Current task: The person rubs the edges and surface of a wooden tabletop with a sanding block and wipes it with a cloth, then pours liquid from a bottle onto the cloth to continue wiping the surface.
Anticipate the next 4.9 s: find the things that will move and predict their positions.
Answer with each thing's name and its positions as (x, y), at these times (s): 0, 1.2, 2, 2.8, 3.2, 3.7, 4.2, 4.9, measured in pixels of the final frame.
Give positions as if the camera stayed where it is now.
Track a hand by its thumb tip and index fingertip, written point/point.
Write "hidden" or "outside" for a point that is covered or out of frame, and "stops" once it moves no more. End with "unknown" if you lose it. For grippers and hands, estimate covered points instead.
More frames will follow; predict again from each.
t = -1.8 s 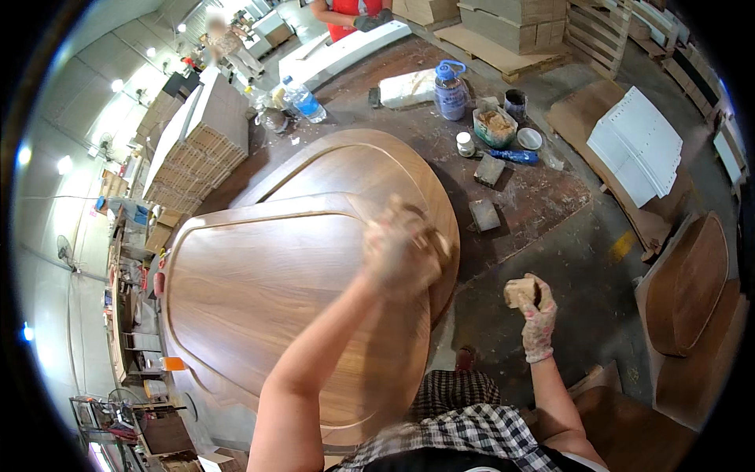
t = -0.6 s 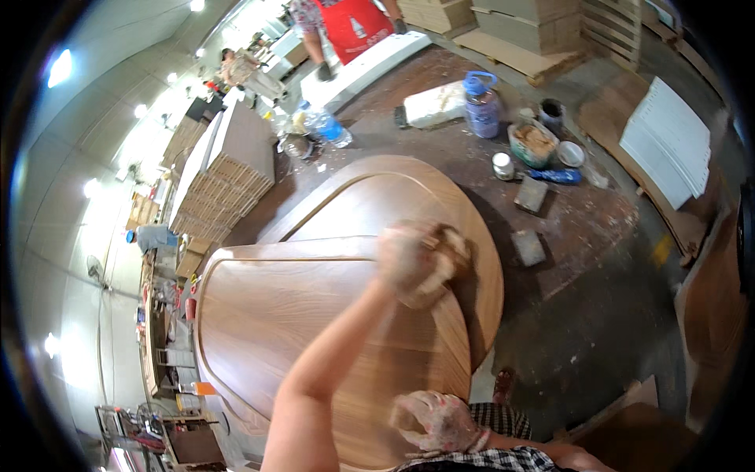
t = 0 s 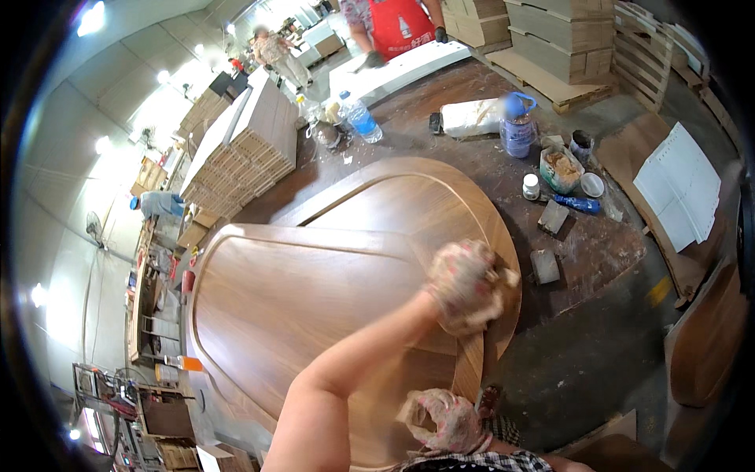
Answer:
oval wooden tabletop: (324, 321) (333, 344) (320, 367) (323, 357) (331, 341) (338, 332) (322, 358) (315, 339)
stained brown cloth: (486, 293) (468, 406) outside outside outside outside outside (340, 461)
tan sanding block: (414, 413) (409, 283) (408, 296) (373, 464) (374, 465) (426, 417) (429, 444) (364, 435)
left hand: (470, 277)/(473, 260) (482, 435)/(488, 423) outside/(300, 465) (302, 444)/(310, 440) (305, 439)/(309, 444) (298, 443)/(304, 432) (344, 449)/(350, 461) (306, 424)/(321, 423)
right hand: (406, 428)/(408, 399) (416, 288)/(405, 264) (411, 305)/(401, 282) (383, 470)/(369, 451) (385, 470)/(371, 454) (430, 421)/(414, 409) (433, 454)/(424, 433) (360, 443)/(360, 424)

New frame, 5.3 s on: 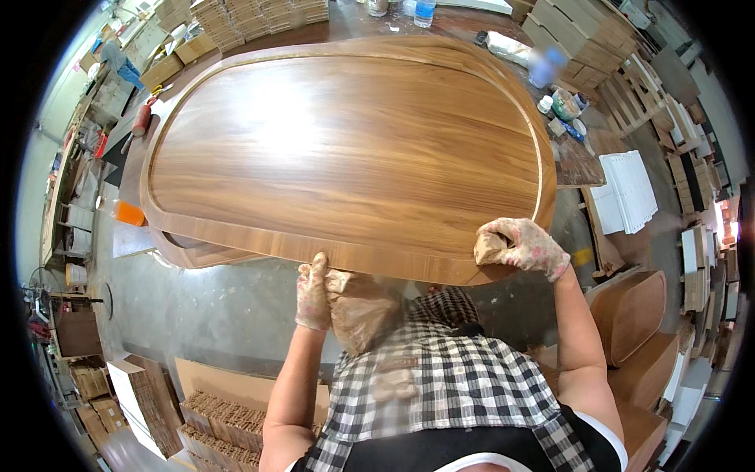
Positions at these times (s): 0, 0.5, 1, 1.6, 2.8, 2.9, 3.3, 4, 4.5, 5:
oval wooden tabletop: (342, 153) (331, 138) (304, 140) (303, 145) (313, 153) (314, 153) (309, 152) (304, 153) stops
stained brown cloth: (362, 310) (376, 302) (349, 284) (367, 268) (353, 279) stops
tan sanding block: (490, 248) (418, 231) (462, 209) (471, 196) (456, 210) (457, 210) (458, 208) (462, 202) (466, 195) (465, 196)
left hand: (320, 255)/(334, 255) (344, 254)/(354, 259) (322, 236)/(326, 230) (341, 227)/(336, 206) (317, 233)/(323, 232) (317, 234)/(322, 231) (319, 233)/(325, 235) (330, 240)/(325, 216) (324, 225)/(331, 232) (327, 230)/(330, 219)
right hand: (484, 260)/(476, 235) (421, 241)/(418, 214) (457, 214)/(459, 195) (466, 192)/(464, 183) (453, 214)/(453, 194) (454, 214)/(454, 194) (456, 213)/(455, 192) (462, 202)/(459, 186) (464, 195)/(458, 181) (464, 196)/(459, 182)

